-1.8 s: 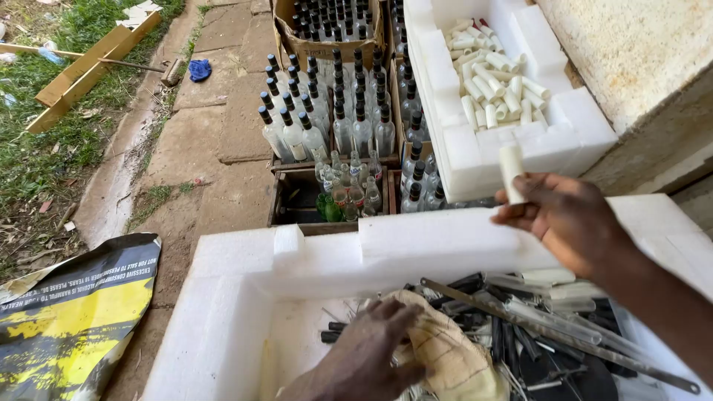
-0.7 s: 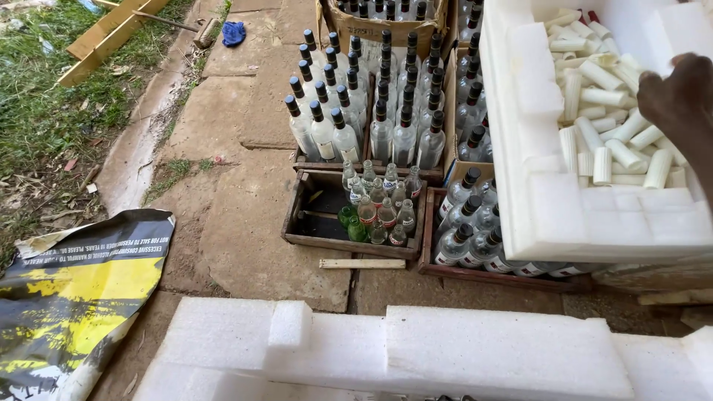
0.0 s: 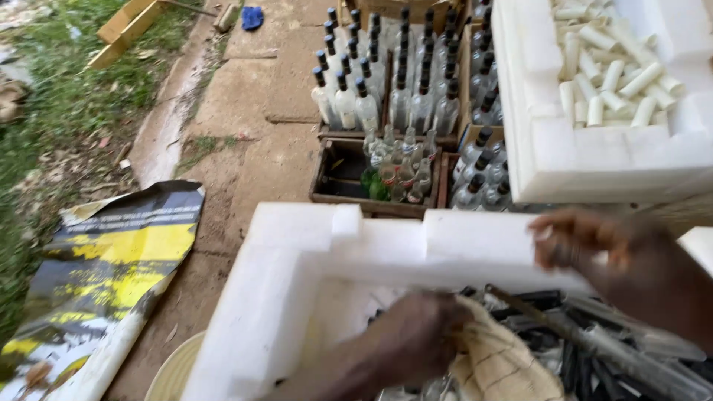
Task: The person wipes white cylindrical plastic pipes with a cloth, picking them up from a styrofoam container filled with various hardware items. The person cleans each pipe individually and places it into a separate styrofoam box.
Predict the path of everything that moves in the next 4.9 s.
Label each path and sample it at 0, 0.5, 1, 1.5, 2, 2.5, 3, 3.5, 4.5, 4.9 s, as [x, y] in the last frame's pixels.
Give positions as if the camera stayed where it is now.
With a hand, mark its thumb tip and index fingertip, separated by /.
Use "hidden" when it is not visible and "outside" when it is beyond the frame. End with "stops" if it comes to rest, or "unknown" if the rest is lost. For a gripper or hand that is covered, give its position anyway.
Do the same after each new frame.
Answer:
beige cloth: [498, 359] [505, 365] [515, 365] [532, 344] [531, 377] [543, 376] outside [554, 359] [528, 368] [510, 365]
white ribbed plastic pipe: hidden hidden [400, 371] [478, 330] [493, 317] [513, 332] [491, 341] [544, 385] [519, 338] [479, 301]
left hand: [445, 340]/[468, 329] outside [413, 320]/[419, 324] [465, 284]/[469, 291] [510, 387]/[505, 295] outside/[510, 295] outside/[495, 314] outside/[534, 321] outside/[513, 296] [506, 367]/[478, 294]
right hand: [542, 256]/[528, 241] [525, 360]/[495, 328] [539, 314]/[521, 330] [554, 330]/[504, 308] [507, 326]/[490, 279] [522, 285]/[506, 321] outside/[482, 304] [518, 287]/[493, 316] [513, 288]/[500, 313] [484, 347]/[476, 297]

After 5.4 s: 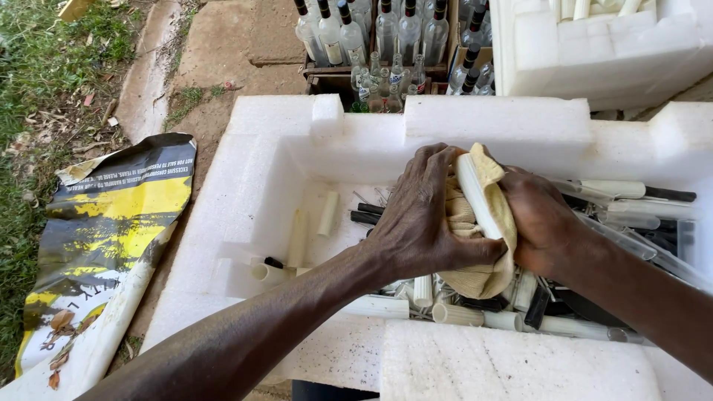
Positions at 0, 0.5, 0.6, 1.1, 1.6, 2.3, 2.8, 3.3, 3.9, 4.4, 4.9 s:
beige cloth: [481, 228] [465, 232] [469, 226] [476, 233] [473, 227] [471, 196] [469, 216] [482, 212] [483, 229] [487, 211] [476, 232]
white ribbed plastic pipe: [478, 197] [449, 177] [450, 178] [459, 184] [456, 188] [452, 192] [439, 168] [472, 213] [439, 166] [471, 213] [441, 165]
left hand: [492, 251]/[473, 166] [470, 237]/[449, 174] [481, 250]/[458, 179] [487, 235]/[445, 154] [480, 252]/[457, 175] [478, 239]/[439, 155] [474, 234]/[444, 157] [490, 246]/[468, 162] [470, 223]/[432, 165] [488, 250]/[469, 159] [469, 234]/[435, 152]
right hand: [477, 158]/[449, 182] [445, 209]/[446, 167] [451, 187]/[442, 185] [465, 201]/[441, 185] [453, 175]/[443, 215] [480, 181]/[461, 152] [446, 195]/[423, 176] [468, 155]/[451, 191] [460, 190]/[461, 232] [461, 154]/[444, 179] [446, 192]/[441, 232]

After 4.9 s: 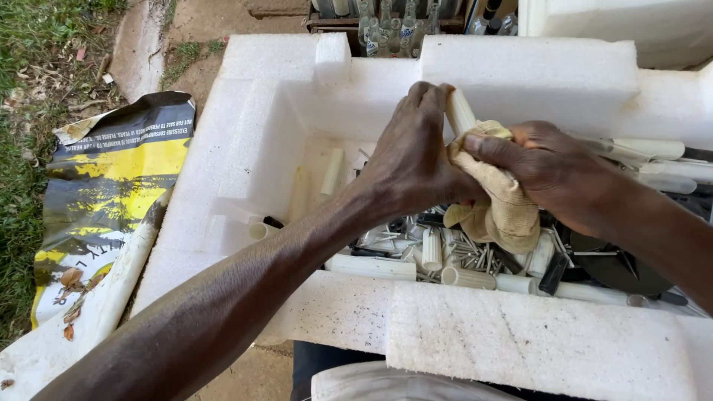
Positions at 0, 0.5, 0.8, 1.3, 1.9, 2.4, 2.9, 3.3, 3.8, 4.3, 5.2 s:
beige cloth: [498, 189] [520, 168] [514, 179] [513, 173] [501, 187] [509, 173] [509, 179] [501, 196] [523, 172] [503, 195] [510, 182]
white ribbed plastic pipe: [461, 115] [503, 158] [473, 121] [491, 179] [458, 109] [474, 113] [465, 108] [459, 105] [507, 149] [476, 124] [494, 170]
left hand: [488, 193]/[455, 101] [520, 196]/[495, 108] [496, 172]/[469, 92] [504, 212]/[494, 121] [479, 171]/[455, 96] [498, 200]/[474, 105] [498, 207]/[486, 106] [483, 167]/[453, 87] [520, 199]/[504, 102] [489, 218]/[470, 128] [507, 205]/[495, 116]
right hand: [468, 143]/[458, 189] [500, 93]/[460, 107] [492, 114]/[452, 138] [479, 119]/[480, 154] [485, 136]/[450, 174] [479, 132]/[472, 184] [479, 114]/[481, 156] [489, 136]/[447, 172] [504, 95]/[482, 116] [468, 140]/[486, 178] [483, 106]/[471, 134]

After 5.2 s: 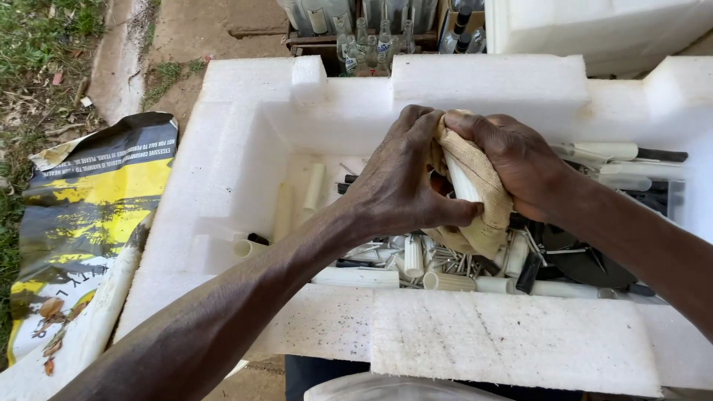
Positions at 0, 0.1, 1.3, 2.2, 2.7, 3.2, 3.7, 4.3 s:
beige cloth: [477, 189] [471, 189] [477, 183] [467, 207] [457, 205] [448, 201] [462, 191] [506, 146]
white ribbed plastic pipe: [462, 178] [445, 156] [463, 180] [444, 124] hidden hidden hidden hidden
left hand: [476, 211]/[460, 128] [465, 195]/[441, 125] [473, 209]/[458, 121] [469, 172]/[421, 74] [426, 184]/[411, 185] [387, 238]/[390, 221] [364, 182]/[370, 178] [306, 195]/[314, 197]
right hand: [448, 119]/[439, 145] [447, 130]/[429, 176] [448, 117]/[444, 151] [457, 136]/[433, 115] unknown

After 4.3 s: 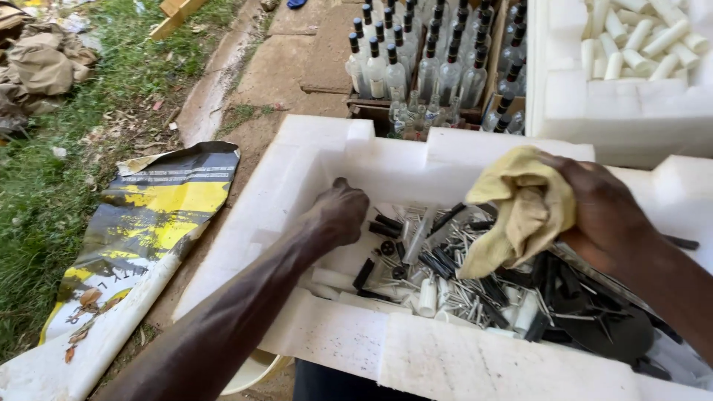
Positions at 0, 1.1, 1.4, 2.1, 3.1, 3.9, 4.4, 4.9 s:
beige cloth: [519, 206] [489, 202] [498, 204] [494, 224] [507, 209] [475, 227] [502, 213] [502, 205]
short white plastic pipe: hidden [464, 208] [468, 194] hidden hidden hidden [490, 184] [491, 194]
left hand: [342, 225]/[349, 228] [480, 242]/[479, 185] [492, 229]/[461, 182] [501, 250]/[478, 202] [490, 227]/[474, 188] [469, 232]/[451, 212] [501, 216]/[477, 164] [501, 227]/[485, 172]
right hand: [539, 156]/[521, 176] [477, 214]/[463, 177] [489, 202]/[469, 180] [482, 184]/[475, 177] [484, 176]/[470, 188] [460, 210]/[451, 205] [489, 158]/[476, 182] [486, 165]/[477, 178]

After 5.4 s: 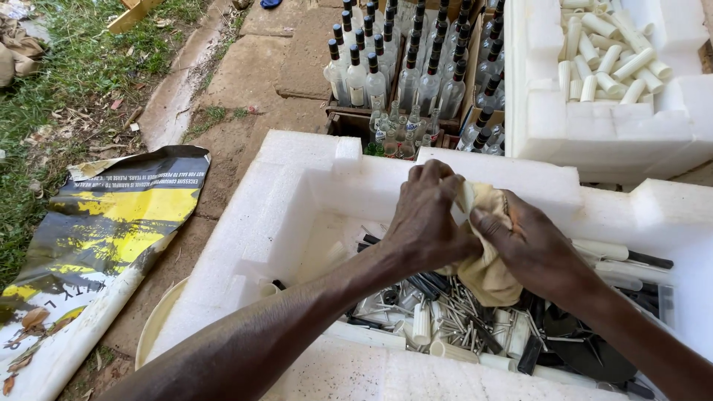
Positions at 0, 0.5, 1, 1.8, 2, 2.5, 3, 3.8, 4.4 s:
beige cloth: [490, 247] [518, 249] [503, 239] [499, 242] [501, 243] [497, 252] [500, 249] [494, 291] [494, 290]
short white plastic pipe: [465, 198] [506, 213] [489, 228] [489, 227] [489, 227] [488, 214] [491, 217] [482, 194] hidden
left hand: [477, 243]/[465, 202] [518, 251]/[497, 183] [500, 263]/[494, 193] [496, 264]/[483, 211] [499, 262]/[493, 197] [496, 250]/[487, 191] [497, 255]/[490, 190] [487, 228]/[475, 164] [493, 294]/[489, 256]
right hand: [470, 212]/[467, 214] [507, 181]/[484, 192] [485, 195]/[470, 200] [477, 199]/[470, 184] [491, 184]/[479, 196] [493, 184]/[463, 209] [491, 187]/[476, 207] [493, 214]/[476, 198] [609, 100]/[611, 112]

